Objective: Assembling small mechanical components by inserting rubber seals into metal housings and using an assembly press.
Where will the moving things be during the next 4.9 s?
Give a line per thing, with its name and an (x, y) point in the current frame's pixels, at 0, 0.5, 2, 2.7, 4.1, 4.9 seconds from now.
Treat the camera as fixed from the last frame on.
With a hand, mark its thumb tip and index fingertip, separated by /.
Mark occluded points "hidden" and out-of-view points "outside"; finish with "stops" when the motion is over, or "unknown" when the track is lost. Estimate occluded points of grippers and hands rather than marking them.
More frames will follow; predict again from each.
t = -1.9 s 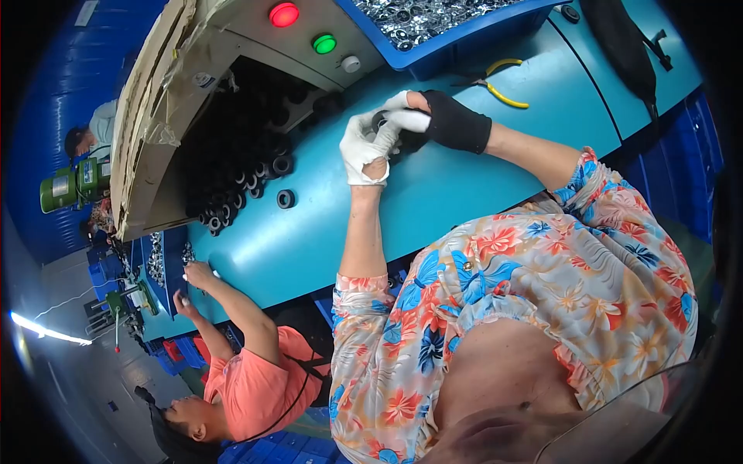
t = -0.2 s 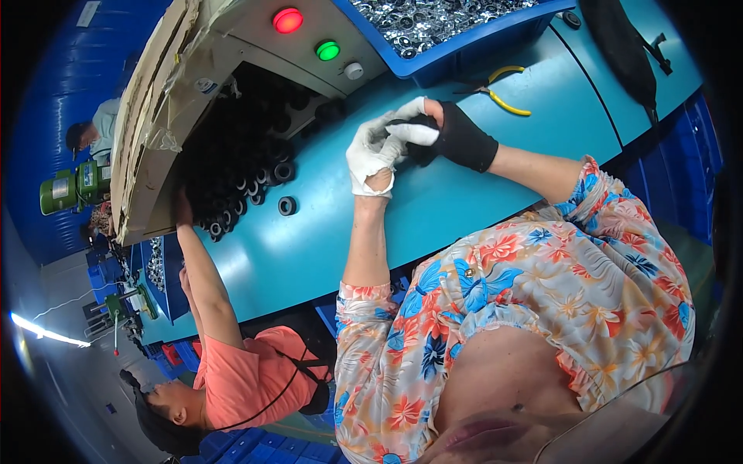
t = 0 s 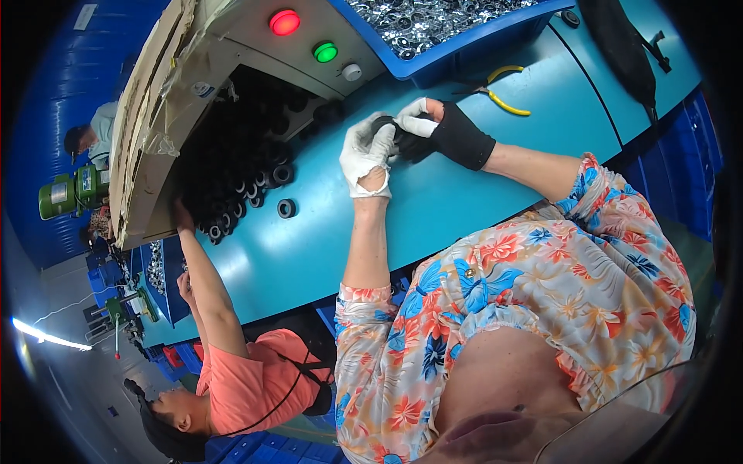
left hand: (393, 131)/(380, 118) (401, 140)/(389, 128) (395, 142)/(376, 119) (368, 128)/(367, 112) (363, 127)/(373, 117) (320, 312)/(318, 307)
right hand: (404, 122)/(399, 123) (403, 141)/(396, 134) (392, 137)/(394, 131) (392, 125)/(388, 123) (397, 115)/(386, 119) outside

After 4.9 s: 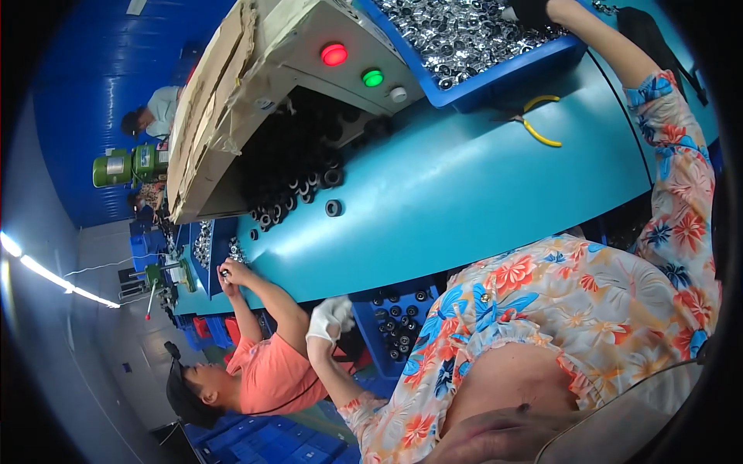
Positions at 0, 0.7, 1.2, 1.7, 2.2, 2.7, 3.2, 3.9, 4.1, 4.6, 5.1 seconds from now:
black rubber ring: hidden hidden (348, 153) (432, 136) (432, 142) (440, 144) (437, 138) (432, 146) (424, 144) (426, 139) (416, 145)
left hand: (348, 304)/(347, 300) (332, 79)/(322, 67) (323, 154)/(337, 138) (412, 136)/(430, 118) (411, 141)/(432, 126) (416, 142)/(435, 125) (428, 140)/(434, 121) (420, 145)/(429, 130) (412, 140)/(427, 127) (408, 141)/(419, 125) (405, 143)/(418, 124)
right hand: (500, 11)/(502, 5) (510, 20)/(506, 15) (496, 0)/outside (456, 155)/(441, 135) (459, 142)/(452, 125) (463, 147)/(452, 128) (464, 144)/(453, 125) (450, 156)/(440, 136) (441, 151)/(434, 133) (448, 150)/(442, 129) (451, 147)/(444, 125)

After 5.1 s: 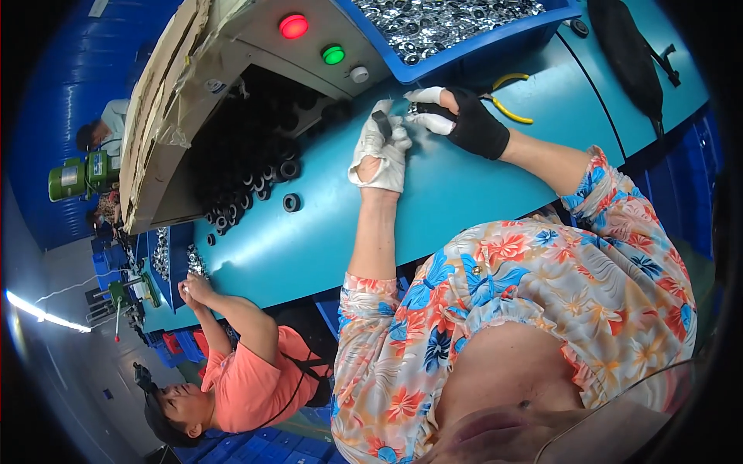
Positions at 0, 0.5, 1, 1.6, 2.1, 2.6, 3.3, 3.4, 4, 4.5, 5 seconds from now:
black rubber ring: (382, 124) (367, 135) (392, 121) (404, 118) (408, 127) (413, 129) (423, 124) (422, 125) (419, 133) (405, 109) (412, 111)
shiny metal hub: (412, 110) (416, 110) (414, 110) (407, 116) (412, 125) hidden hidden hidden (419, 138) (406, 112) (407, 118)
left hand: (371, 122)/(384, 103) (364, 142)/(390, 103) (376, 119)/(382, 108) (390, 120)/(393, 108) (402, 122)/(400, 110) (423, 134)/(408, 119) (405, 124)/(411, 129) (404, 124)/(410, 129) (399, 124)/(409, 124) (396, 121)/(391, 107) (409, 129)/(402, 112)
right hand: (421, 124)/(414, 102) (423, 126)/(417, 103) (423, 120)/(418, 100) (419, 125)/(412, 103) (416, 143)/(408, 116) (425, 143)/(427, 125) (415, 140)/(415, 125) (414, 136)/(415, 123) (412, 132)/(407, 123) (411, 119)/(409, 113) (412, 121)/(410, 112)

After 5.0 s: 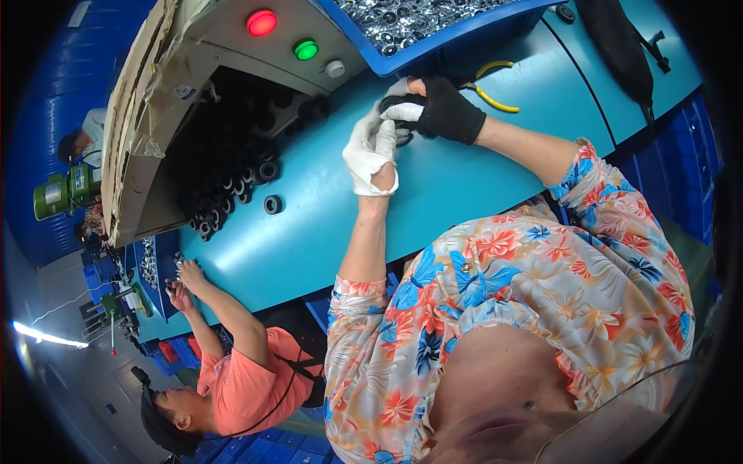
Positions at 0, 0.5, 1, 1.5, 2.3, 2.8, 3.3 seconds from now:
black rubber ring: (391, 106) (383, 114) (389, 127) (378, 113) (382, 113) (378, 130) hidden
left hand: (389, 125)/(382, 106) (372, 114)/(376, 109) (373, 118)/(385, 126) (366, 116)/(373, 109) (366, 116)/(372, 107) (365, 127)/(365, 115) (324, 306)/(325, 303)
right hand: (391, 116)/(390, 106) (394, 124)/(383, 105) (392, 118)/(389, 122) (391, 117)/(386, 112) (387, 112)/(385, 116) (384, 137)/(383, 134) outside

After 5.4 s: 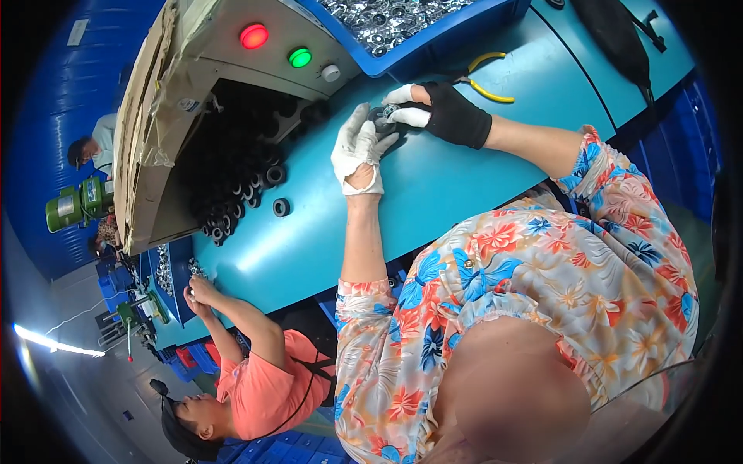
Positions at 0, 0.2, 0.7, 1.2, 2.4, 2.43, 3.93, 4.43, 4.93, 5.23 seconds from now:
black rubber ring: (381, 122) (381, 123) (377, 125) (384, 123) (386, 124) (386, 123) (398, 127) (401, 129) (406, 135) (397, 132)
shiny metal hub: (389, 113) (392, 109) (399, 117) (391, 111) (391, 119) (391, 119) (399, 131) (401, 136) (403, 142) (399, 133)
left hand: (368, 124)/(361, 108) (367, 125)/(361, 112) (366, 127)/(357, 113) (383, 130)/(370, 110) (388, 131)/(376, 111) (388, 131)/(376, 111) (400, 139)/(388, 115) (392, 132)/(387, 124) (387, 138)/(391, 136) (378, 134)/(388, 128)
right hand: (399, 121)/(388, 107) (400, 113)/(388, 109) (406, 120)/(388, 108) (399, 115)/(394, 111) (406, 126)/(402, 113) (407, 128)/(401, 115) (408, 145)/(405, 126) (399, 147)/(398, 125) (403, 159)/(404, 134) (395, 143)/(391, 129)

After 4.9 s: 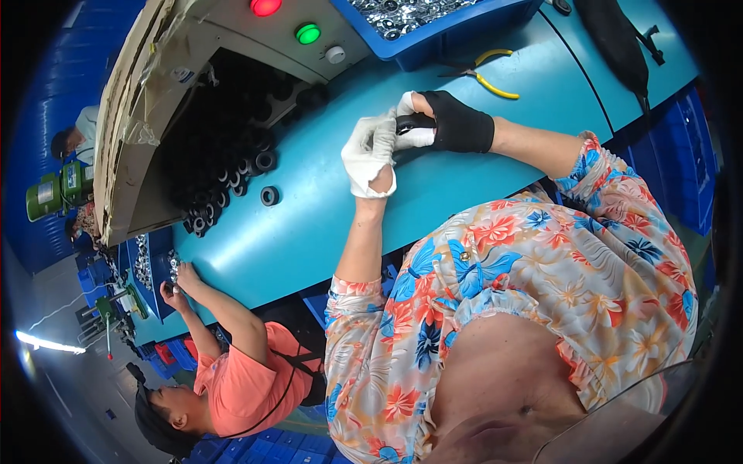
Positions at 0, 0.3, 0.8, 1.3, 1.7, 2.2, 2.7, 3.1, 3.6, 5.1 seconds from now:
black rubber ring: (407, 123) (398, 119) (390, 102) (390, 105) (380, 103) (393, 111) (378, 116) (379, 115) (377, 118) (378, 109)
shiny metal hub: (404, 130) (400, 120) (392, 105) (386, 106) (380, 107) (379, 112) (378, 117) (378, 119) (378, 122) hidden
left hand: (388, 124)/(391, 123) (379, 119)/(388, 115) (385, 116)/(380, 102) (381, 118)/(381, 106) (372, 113)/(368, 99) (379, 115)/(377, 101) (360, 110)/(366, 100) (385, 118)/(369, 101) (363, 117)/(373, 112) (373, 117)/(372, 104)
right hand: (403, 147)/(405, 122) (395, 130)/(392, 116) (388, 95)/(384, 102) (392, 111)/(387, 107) (390, 107)/(383, 105) (394, 119)/(390, 109) (391, 116)/(382, 112) (397, 132)/(379, 107) (393, 125)/(381, 112) (392, 119)/(384, 110)

